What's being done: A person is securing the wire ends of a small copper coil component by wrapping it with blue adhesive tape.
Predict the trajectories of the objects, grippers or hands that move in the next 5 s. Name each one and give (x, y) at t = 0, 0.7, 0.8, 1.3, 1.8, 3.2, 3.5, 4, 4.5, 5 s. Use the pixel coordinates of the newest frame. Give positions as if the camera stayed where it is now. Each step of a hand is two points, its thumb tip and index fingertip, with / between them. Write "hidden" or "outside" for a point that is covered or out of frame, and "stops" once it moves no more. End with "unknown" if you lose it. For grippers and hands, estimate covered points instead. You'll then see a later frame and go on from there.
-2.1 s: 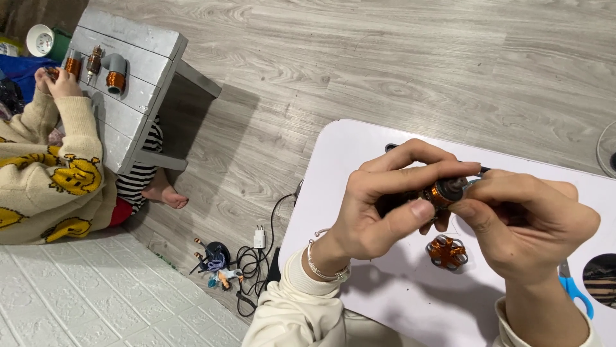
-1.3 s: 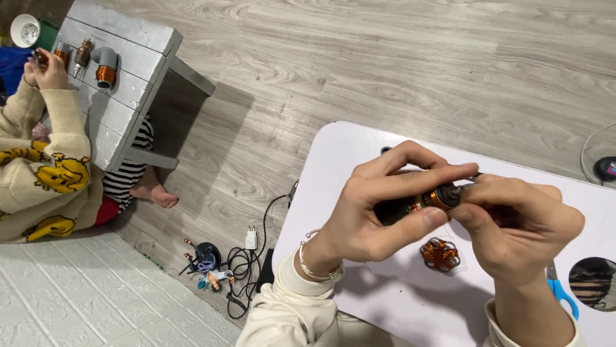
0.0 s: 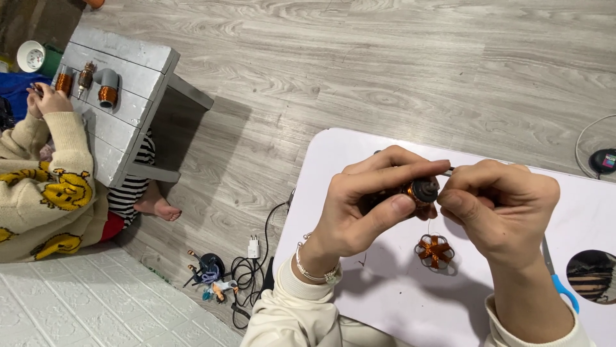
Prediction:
black motor armature with copper winding: (408, 194) (398, 201) (396, 203) (396, 201) (394, 199) (396, 204) (393, 203) (389, 204) (396, 201) (401, 195)
left hand: (408, 203)/(437, 170) (402, 222)/(432, 188) (405, 222)/(431, 193) (405, 218)/(429, 191) (401, 214)/(428, 190) (403, 224)/(427, 190) (402, 223)/(424, 191) (402, 223)/(422, 197) (407, 217)/(429, 187) (407, 211)/(440, 168)
right hand: (442, 199)/(454, 195) (437, 203)/(444, 194) (434, 207)/(440, 196) (433, 206)/(438, 193) (427, 207)/(437, 196) (431, 212)/(446, 194) (425, 214)/(436, 197) (419, 211)/(433, 201) (427, 212)/(433, 193) (429, 205)/(441, 194)

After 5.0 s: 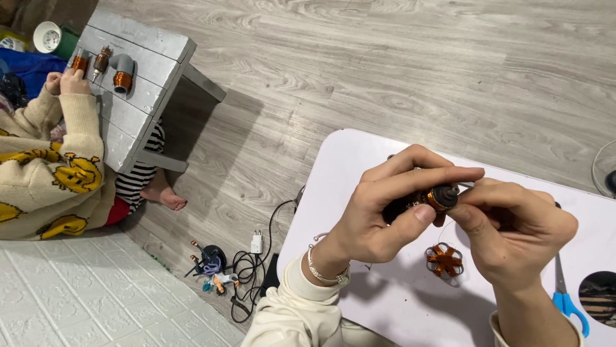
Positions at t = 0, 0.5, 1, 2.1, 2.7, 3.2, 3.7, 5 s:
black motor armature with copper winding: (425, 200) (418, 204) (418, 205) (414, 198) (433, 189) (418, 198) stops
left hand: (430, 217)/(468, 176) (422, 222)/(461, 189) (428, 226)/(461, 190) (426, 216)/(453, 187) (439, 196)/(457, 168) (422, 215)/(452, 183) (425, 224)/(456, 190) (419, 216)/(454, 186)
right hand: (450, 212)/(463, 202) (445, 216)/(461, 195) (443, 218)/(459, 199) (440, 208)/(455, 199) (443, 201)/(459, 197) (439, 210)/(452, 197) stops

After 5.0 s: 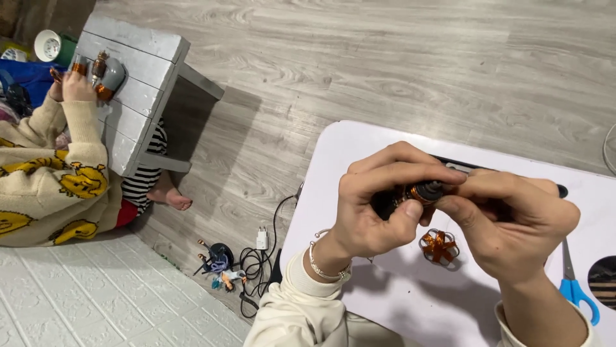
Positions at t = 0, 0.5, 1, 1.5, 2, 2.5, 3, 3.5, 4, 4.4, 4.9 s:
black motor armature with copper winding: (410, 197) (414, 196) (432, 183) (427, 190) (409, 196) (413, 197) (427, 184) (428, 181) (425, 184) (429, 187) (417, 189)
star-shaped copper coil component: (439, 247) (443, 244) (446, 242) (446, 242) (446, 242) (446, 242) (446, 242) (446, 242) (446, 242) (446, 242) (449, 231)
left hand: (413, 212)/(448, 179) (429, 218)/(463, 170) (428, 187)/(460, 152) (442, 213)/(461, 158) (424, 212)/(448, 178) (423, 223)/(456, 177) (442, 207)/(454, 155) (430, 187)/(457, 153) (436, 205)/(460, 152) (424, 180)/(460, 162) (437, 212)/(456, 160)
right hand: (438, 206)/(454, 189) (442, 202)/(459, 194) (443, 197)/(458, 188) (451, 202)/(462, 197) (438, 202)/(452, 200) (442, 200)/(455, 193) (448, 192)/(464, 193) (446, 196)/(458, 190) (452, 188)/(464, 189) (444, 198)/(456, 195) (441, 199)/(453, 193)

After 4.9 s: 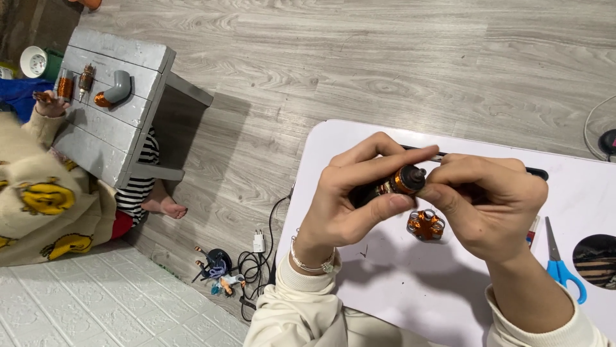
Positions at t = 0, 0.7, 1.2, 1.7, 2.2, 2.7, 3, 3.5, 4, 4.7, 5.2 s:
black motor armature with copper winding: (392, 185) (390, 187) (392, 189) (389, 196) (407, 180) (388, 191) (383, 190) (378, 199) (385, 190) (398, 187) (390, 193)
star-shaped copper coil component: (425, 225) (421, 226) (421, 226) (421, 226) (420, 219) (421, 218) (418, 213) (422, 216) (417, 219) stops
left hand: (412, 207)/(427, 155) (395, 208)/(423, 165) (400, 208)/(423, 171) (396, 221)/(434, 166) (406, 184)/(430, 150) (394, 210)/(421, 171) (390, 212)/(417, 175) (393, 221)/(415, 181) (394, 204)/(414, 156) (389, 204)/(411, 164) (394, 209)/(418, 175)
right hand: (419, 194)/(429, 188) (415, 198)/(426, 192) (417, 201)/(427, 192) (419, 208)/(429, 202) (426, 196)/(433, 186) (426, 198)/(428, 192) (428, 188)/(428, 184) (434, 183)/(435, 189) (409, 204)/(417, 187) (417, 201)/(429, 190) (413, 203)/(427, 191)

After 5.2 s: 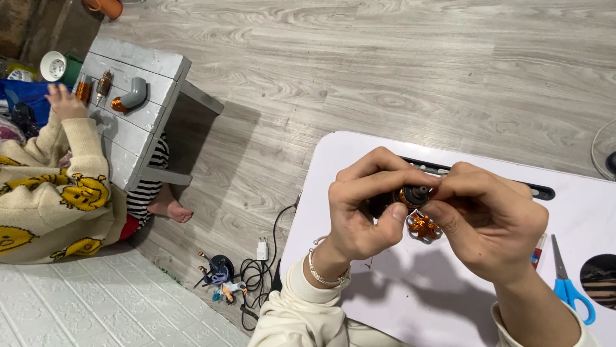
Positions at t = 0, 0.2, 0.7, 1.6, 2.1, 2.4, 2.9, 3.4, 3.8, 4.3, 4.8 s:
black motor armature with copper winding: (399, 198) (397, 200) (400, 193) (413, 178) (408, 176) (405, 182) (410, 184) (399, 188) (401, 193) (403, 193) (411, 187)
left hand: (402, 213)/(426, 181) (409, 218)/(430, 175) (414, 213)/(432, 164) (424, 191)/(416, 158) (426, 191)/(421, 149) (424, 197)/(422, 156) (423, 200)/(426, 165) (407, 202)/(426, 170) (411, 211)/(426, 176) (405, 207)/(425, 179) (425, 207)/(440, 155)
right hand: (421, 208)/(434, 197) (420, 211)/(431, 198) (429, 199)/(438, 195) (431, 185)/(439, 183) (432, 179)/(440, 183) (434, 184)/(441, 184) (434, 191)/(443, 187) (425, 195)/(434, 191) (428, 199)/(437, 193) (426, 200)/(437, 195) (434, 191)/(444, 190)

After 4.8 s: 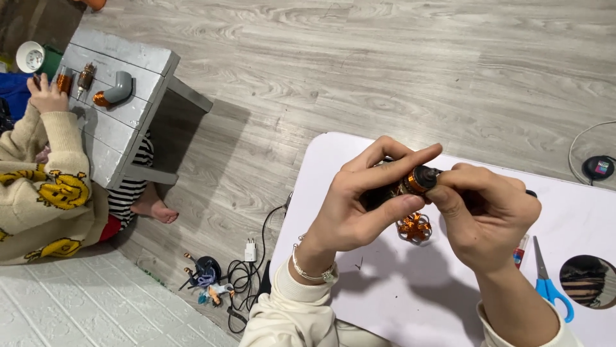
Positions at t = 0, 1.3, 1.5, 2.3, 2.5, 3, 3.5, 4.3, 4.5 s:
black motor armature with copper winding: (404, 186) (409, 188) (402, 190) (395, 195) (399, 192) (400, 196) (405, 191) (393, 202) (391, 204)
left hand: (418, 206)/(433, 156) (405, 189)/(434, 164) (404, 204)/(435, 169) (404, 210)/(431, 179) (407, 210)/(436, 162) (412, 218)/(435, 164) (417, 204)/(429, 164) (397, 222)/(425, 190) (402, 218)/(422, 195)
right hand: (426, 191)/(436, 190) (430, 198)/(438, 192) (430, 196)/(436, 196) (419, 204)/(427, 201) (427, 197)/(435, 195) (422, 202)/(432, 201) (428, 199)/(439, 190) (418, 210)/(426, 208) (418, 212)/(423, 206)

